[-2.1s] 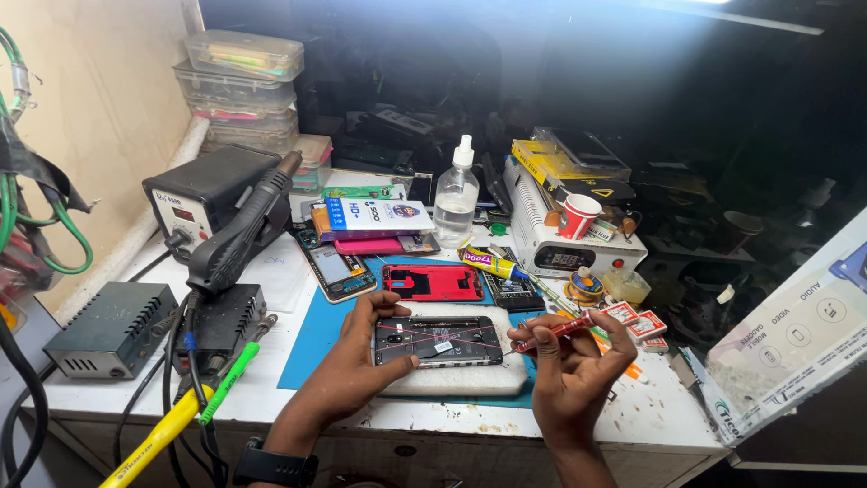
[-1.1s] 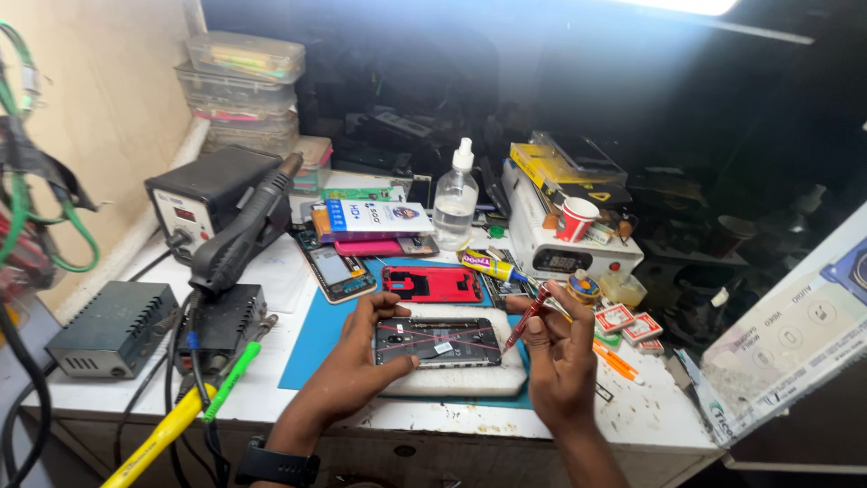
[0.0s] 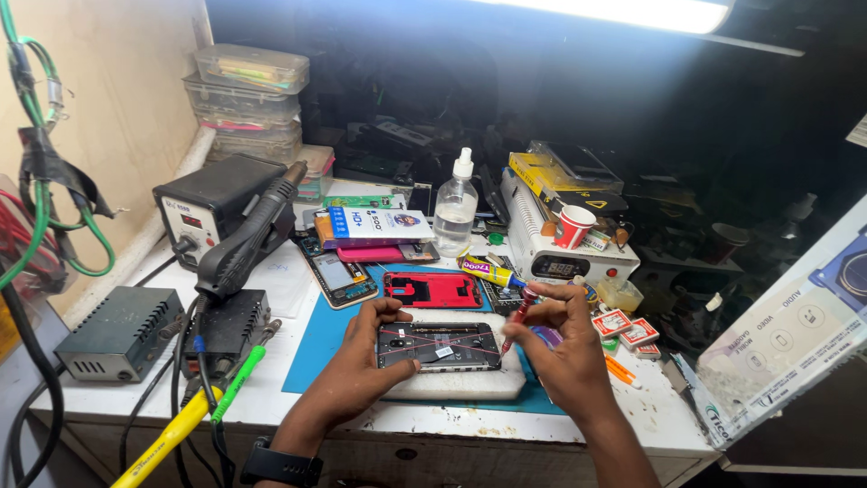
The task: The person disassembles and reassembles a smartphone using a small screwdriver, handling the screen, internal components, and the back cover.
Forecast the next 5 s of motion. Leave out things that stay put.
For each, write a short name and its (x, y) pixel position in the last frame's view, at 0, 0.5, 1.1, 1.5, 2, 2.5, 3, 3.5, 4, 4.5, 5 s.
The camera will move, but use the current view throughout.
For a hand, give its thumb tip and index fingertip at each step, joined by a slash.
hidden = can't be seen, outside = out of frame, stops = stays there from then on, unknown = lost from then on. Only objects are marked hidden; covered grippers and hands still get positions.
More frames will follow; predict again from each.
small red screwdriver: (518, 320) (520, 323) (521, 317) (524, 319) (478, 270) (470, 275) (428, 295) (416, 303) (417, 308) (411, 303) (393, 309)
left hand: (416, 368)/(398, 308) (415, 369)/(397, 310) (414, 365)/(397, 305) (413, 365)/(398, 306) (413, 377)/(399, 309) (412, 374)/(395, 309) (395, 356)/(392, 299) (375, 341)/(378, 295) (375, 343)/(375, 295) (379, 341)/(374, 295) (385, 329)/(373, 299)
right hand: (508, 328)/(530, 289) (518, 320)/(536, 294) (520, 323)/(537, 290) (508, 325)/(539, 297) (468, 282)/(473, 272) (468, 287)/(480, 278) (430, 311)/(437, 298) (413, 321)/(419, 312) (412, 326)/(418, 321) (411, 320)/(415, 314) (390, 322)/(400, 318)

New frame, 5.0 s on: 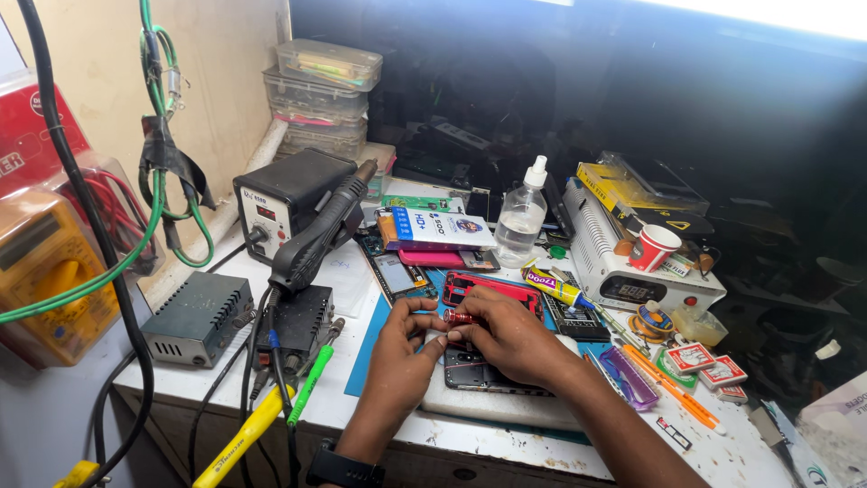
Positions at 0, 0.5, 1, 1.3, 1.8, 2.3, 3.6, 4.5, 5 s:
small red screwdriver: (458, 320) (457, 318) (451, 324) (448, 328) (461, 321) (478, 289) (432, 332) (457, 329) (435, 329)
left hand: (448, 340)/(437, 307) (444, 332)/(431, 313) (429, 323)/(430, 314) (431, 322)/(432, 314) (426, 321)/(433, 312) (426, 339)/(433, 310) (414, 315)/(416, 297) (405, 309)/(416, 299) (403, 313)/(410, 301)
right hand: (455, 334)/(464, 330) (460, 334)/(463, 329) (453, 340)/(458, 331) (463, 338)/(457, 325) (456, 340)/(463, 329) (473, 291)/(495, 258) (444, 353)/(459, 349) (452, 344)/(459, 335) (446, 353)/(457, 341)

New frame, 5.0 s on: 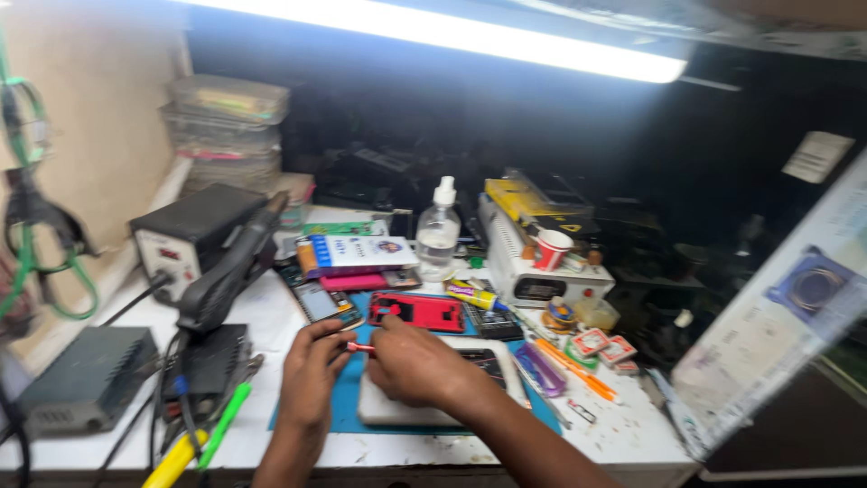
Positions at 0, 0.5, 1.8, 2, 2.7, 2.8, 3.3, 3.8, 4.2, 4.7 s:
small red screwdriver: (362, 348) (394, 352) (398, 338) (397, 340) (400, 329) (403, 294) (418, 320) stops
left hand: (330, 338)/(337, 325) (334, 334)/(340, 323) (418, 401)/(382, 327) (419, 403)/(381, 329) (395, 383)/(382, 329) (386, 373)/(380, 330) (389, 369)/(382, 335) (389, 367)/(384, 337) (389, 367)/(384, 338) (397, 364)/(385, 339)
right hand: (374, 370)/(384, 357) (388, 370)/(402, 369) (401, 360)/(397, 348) (399, 359)/(394, 350) (395, 351)/(394, 336) (414, 302)/(396, 295) (413, 317)/(437, 289) stops

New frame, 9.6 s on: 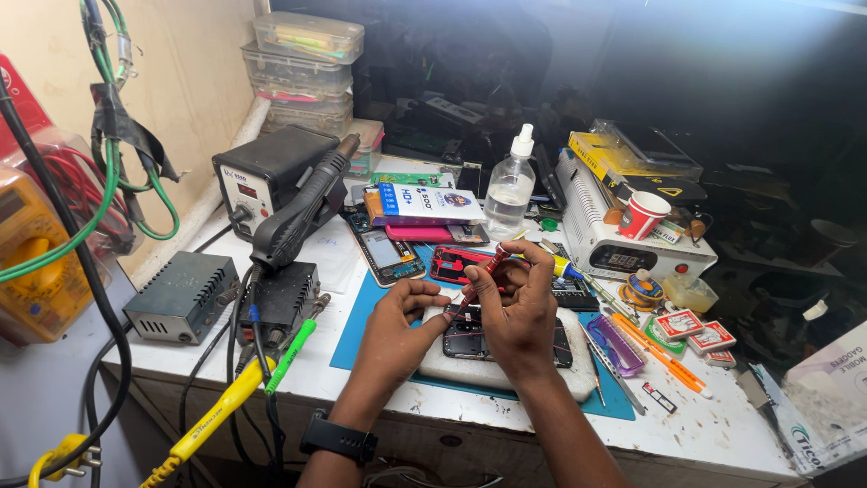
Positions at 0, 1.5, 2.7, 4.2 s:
small red screwdriver: (482, 278) (483, 278) (469, 277) (456, 266)
left hand: (448, 317)/(438, 292) (446, 317)/(440, 291) (446, 314)/(438, 291) (477, 370)/(444, 295)
right hand: (473, 271)/(505, 246) (475, 272)/(505, 246) (462, 280)/(490, 253) (453, 268)/(462, 242)

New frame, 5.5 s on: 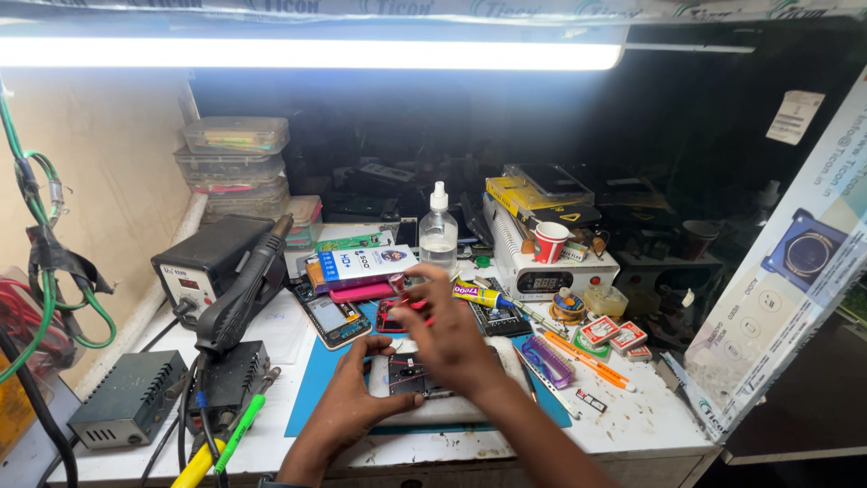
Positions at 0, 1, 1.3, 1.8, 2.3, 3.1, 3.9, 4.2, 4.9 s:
small red screwdriver: (402, 294) (458, 320) (445, 320) stops
black smartphone without back cover: (442, 374) (443, 368) (442, 366) (441, 365) (425, 308) (418, 336) (381, 342) (385, 337) (375, 340)
left hand: (420, 403)/(387, 344) (422, 407)/(404, 347) (421, 406)/(401, 342) (417, 403)/(390, 329) (376, 341)/(363, 323) (388, 294)/(434, 292) (363, 303)/(392, 290) (371, 303)/(397, 290) (334, 317)/(381, 305)
right hand: (395, 311)/(411, 274) (457, 324)/(456, 315) (451, 307)/(448, 296) (456, 349)/(451, 359) (445, 311)/(434, 318) (438, 330)/(424, 328) (415, 359)/(414, 347) (415, 369)/(418, 359) (403, 380)/(406, 352)

